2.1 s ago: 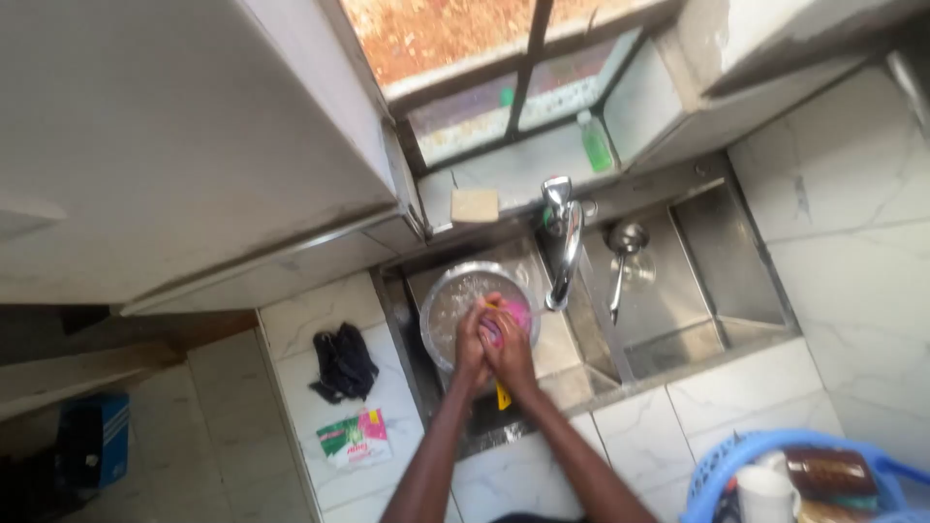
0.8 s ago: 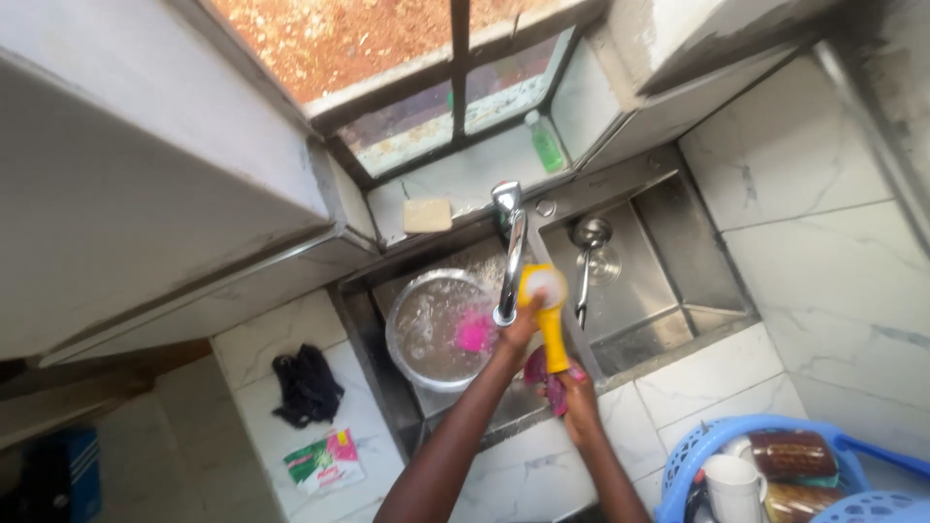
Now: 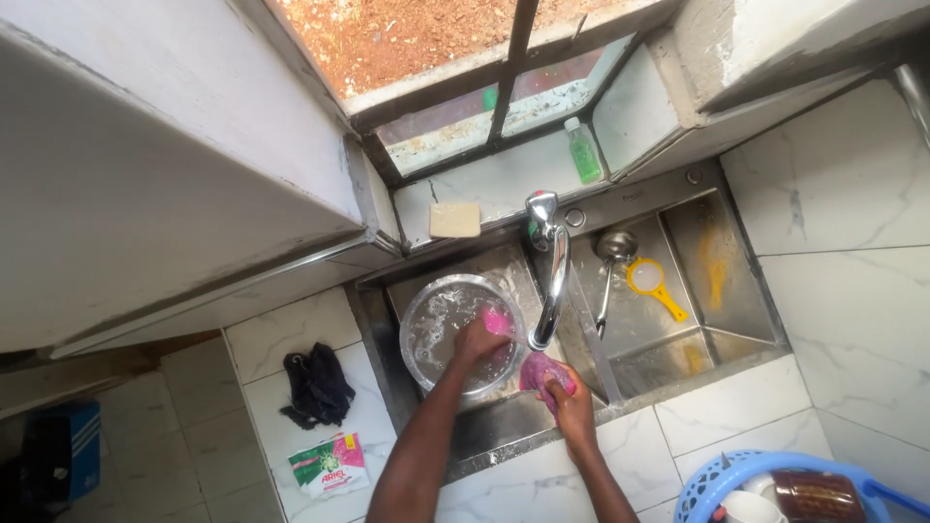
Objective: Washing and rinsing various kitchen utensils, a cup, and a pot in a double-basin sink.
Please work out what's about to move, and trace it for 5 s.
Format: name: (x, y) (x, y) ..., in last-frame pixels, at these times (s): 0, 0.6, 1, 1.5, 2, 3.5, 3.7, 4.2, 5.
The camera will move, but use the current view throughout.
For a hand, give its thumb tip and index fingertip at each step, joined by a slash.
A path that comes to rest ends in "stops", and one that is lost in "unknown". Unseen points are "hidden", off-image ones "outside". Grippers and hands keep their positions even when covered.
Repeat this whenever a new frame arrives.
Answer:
pink plastic cup: (497, 321) (476, 338) (454, 339) (472, 358) (491, 342) (489, 351) (491, 334) (529, 362) (631, 334)
purple-pink scouring sponge: (545, 376) (481, 365) (469, 355) (474, 361) (481, 368) (511, 318) (493, 340) (497, 339) (574, 406)
left hand: (513, 337)/(479, 301) (470, 322)/(464, 317) (447, 313)/(446, 317) (455, 329)/(450, 331) (488, 312)/(485, 318) (487, 359)/(488, 338) (502, 356)/(508, 340) (518, 390)/(515, 391) (620, 315)/(618, 316)
right hand: (546, 377)/(548, 362) (473, 375)/(460, 363) (465, 358)/(456, 350) (456, 357)/(468, 339) (469, 354)/(475, 326) (524, 310)/(518, 311) (475, 388)/(476, 343) (513, 345)/(493, 331) (579, 378)/(569, 374)

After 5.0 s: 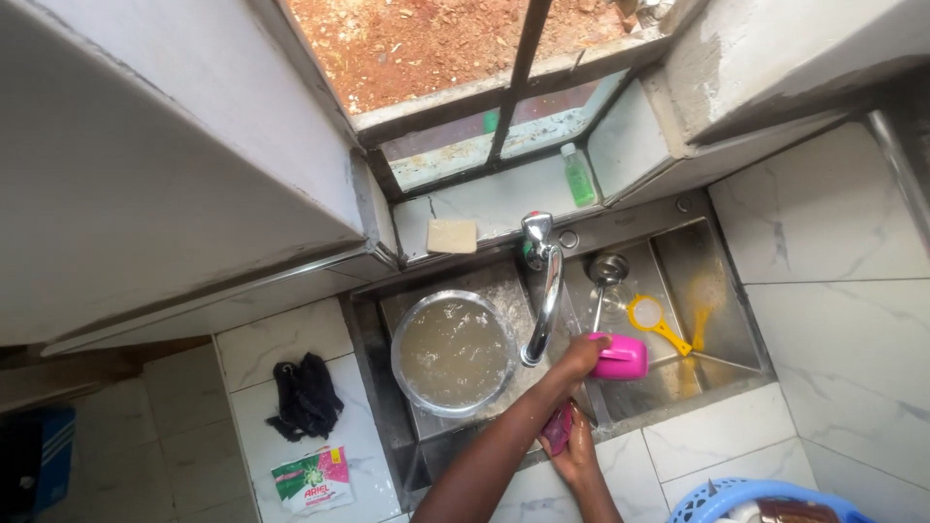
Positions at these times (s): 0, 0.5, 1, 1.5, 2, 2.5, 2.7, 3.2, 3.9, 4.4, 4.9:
pink plastic cup: (619, 357) (665, 338) stops
metal pot with black exterior: (453, 353) (455, 357) (460, 364) (448, 408) (446, 413) (460, 378) (460, 364) (449, 347) (446, 348) (449, 381) (452, 398)
purple-pink scouring sponge: (559, 427) (538, 383) (518, 344) (507, 404) (513, 430) (511, 393) (509, 391) hidden hidden (463, 409) (448, 449)
left hand: (607, 337)/(605, 338) (423, 398)/(410, 391) (424, 381)/(411, 390) (413, 386)/(403, 388) (443, 337)/(431, 343) (414, 380)/(403, 360) (419, 370)/(411, 341) (424, 367)/(432, 326) (424, 357)/(436, 321) (408, 377)/(426, 338) (412, 381)/(426, 335)
right hand: (565, 399)/(556, 395) (509, 349)/(515, 322) (502, 354)/(504, 329) (497, 412)/(496, 411) (486, 425)/(482, 430) (503, 397)/(511, 368) (496, 393)/(509, 366) (436, 402)/(430, 388) (438, 405)/(437, 389) (457, 413)/(451, 405) (415, 481)/(420, 437)

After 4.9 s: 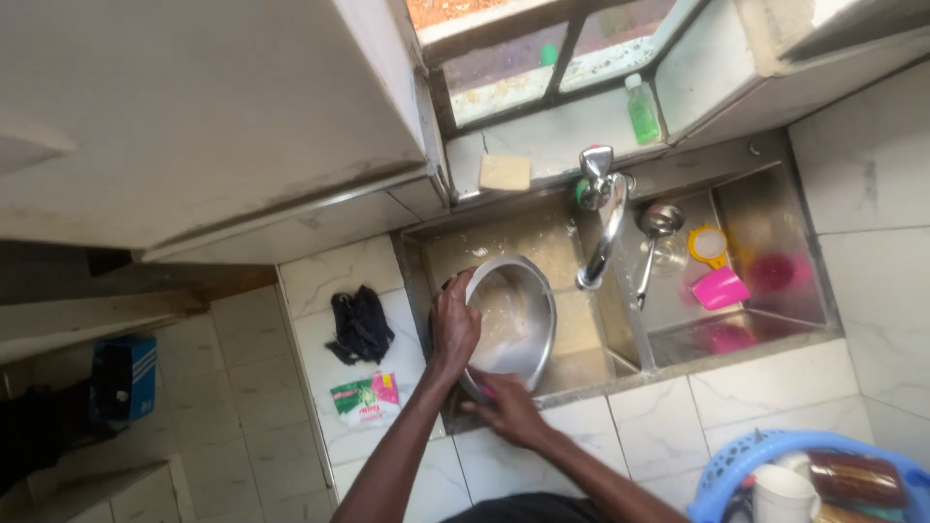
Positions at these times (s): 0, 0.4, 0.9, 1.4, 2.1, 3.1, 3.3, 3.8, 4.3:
metal pot with black exterior: (501, 325) (491, 334) (484, 340) (486, 338) (485, 365) (498, 343) (500, 332) (496, 323) (498, 309)
purple-pink scouring sponge: (488, 389) (474, 360) (464, 350) (463, 340) (511, 355) stops
left hand: (461, 313)/(475, 270) (454, 303)/(470, 262) (443, 348)/(453, 290) (446, 336)/(469, 283) (425, 371)/(419, 313) (455, 343)/(459, 295) (460, 332)/(469, 286) (459, 321)/(465, 277) (466, 309)/(473, 268)
right hand: (462, 404)/(466, 366) (495, 396)/(478, 382) (472, 390)/(472, 378) (466, 368)/(469, 374) (648, 224)/(638, 220) (587, 157)/(602, 177) (586, 158)/(608, 176) (601, 136)/(598, 172) (645, 193)/(626, 220)

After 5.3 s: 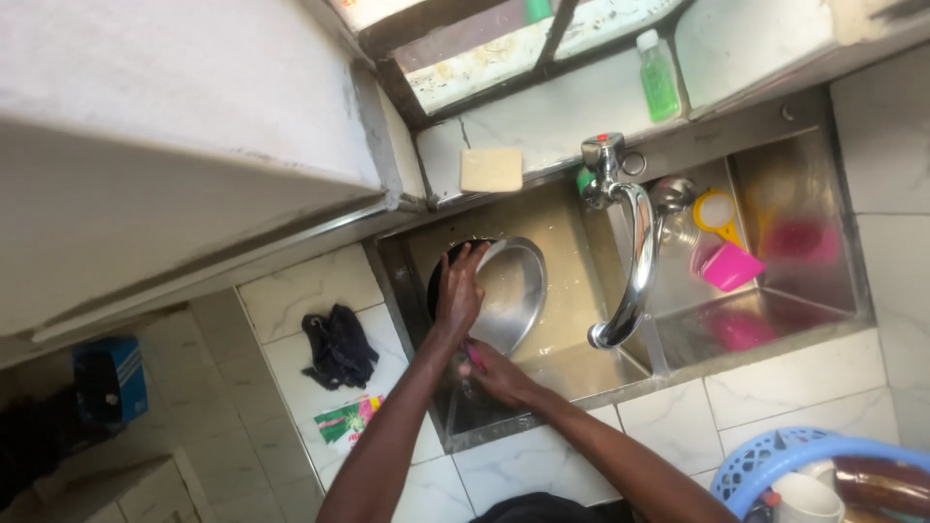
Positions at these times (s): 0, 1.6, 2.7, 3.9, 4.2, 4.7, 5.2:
left hand: (468, 290)/(488, 246) (474, 301)/(486, 263) (477, 294)/(490, 249) (461, 296)/(476, 253) (461, 301)/(475, 257) stops
right hand: (447, 367)/(451, 341) (483, 354)/(476, 349) (476, 338)/(456, 335) (456, 279)/(458, 286) (480, 305)/(479, 299) (463, 288)/(454, 289) (471, 318)/(471, 310)

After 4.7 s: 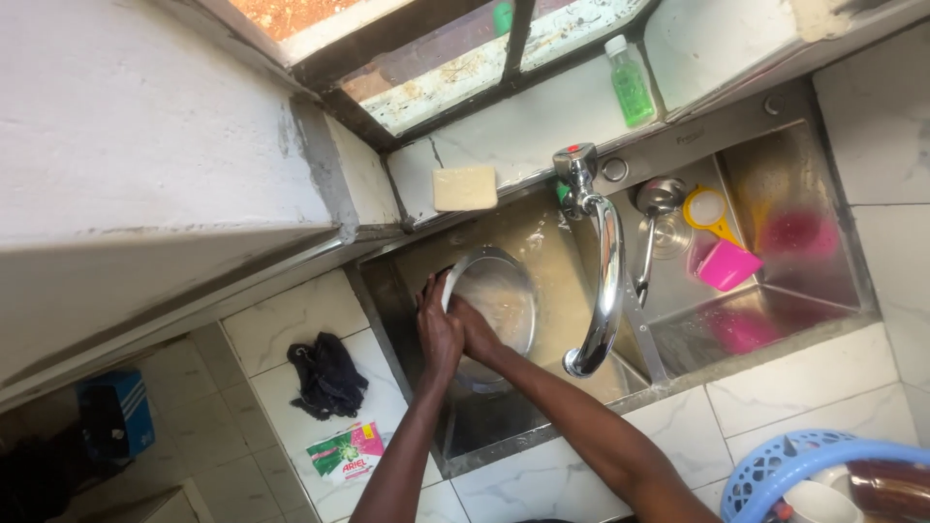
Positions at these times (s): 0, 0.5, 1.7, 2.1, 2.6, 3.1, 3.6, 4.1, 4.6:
metal pot with black exterior: (485, 312) (487, 318) (487, 323) (482, 320) (480, 316) (479, 337) (472, 322) (469, 341) (465, 305)
purple-pink scouring sponge: hidden hidden (496, 339) (498, 279) (495, 324) (492, 372) (502, 373) (514, 374) (530, 376)
left hand: (445, 318)/(453, 272) (443, 321)/(451, 274) (448, 319)/(462, 276) (455, 311)/(468, 270) (447, 309)/(460, 264) (459, 324)/(467, 280) (515, 376)/(536, 354) (492, 363)/(516, 337) (461, 318)/(456, 265)
right hand: (449, 301)/(442, 302) (461, 331)/(461, 322) (491, 371)/(487, 355) (487, 303)/(473, 290) (447, 305)/(442, 315) (476, 347)/(467, 355) (541, 311)/(533, 317) (518, 316)/(513, 331) (549, 278)/(529, 274)

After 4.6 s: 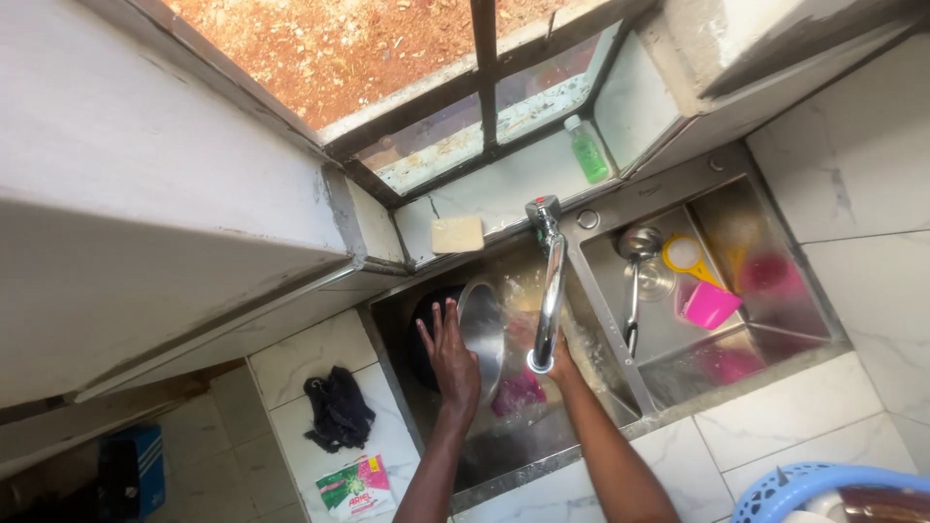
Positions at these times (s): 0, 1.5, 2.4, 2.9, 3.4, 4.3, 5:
metal pot with black exterior: (462, 341) (458, 374) (446, 433) (419, 374) (465, 360) (405, 402) (405, 402)
purple-pink scouring sponge: (517, 392) (517, 392) (517, 392) (517, 392) (508, 384) (491, 369) (453, 365)
beige soap bar: (456, 234) (456, 234) (456, 234) (456, 234) (456, 234) (456, 238) (472, 342)
left hand: (460, 354)/(453, 306) (419, 351)/(418, 324) (455, 348)/(476, 355) (475, 344)/(470, 346) (510, 404)/(502, 398) (477, 359)/(488, 327) (441, 354)/(475, 341)
right hand: (542, 323)/(525, 320) (442, 410)/(447, 407) (478, 345)/(477, 358) (548, 323)/(546, 315) (544, 349)/(547, 348) (500, 279)/(431, 248) (452, 355)/(450, 331)

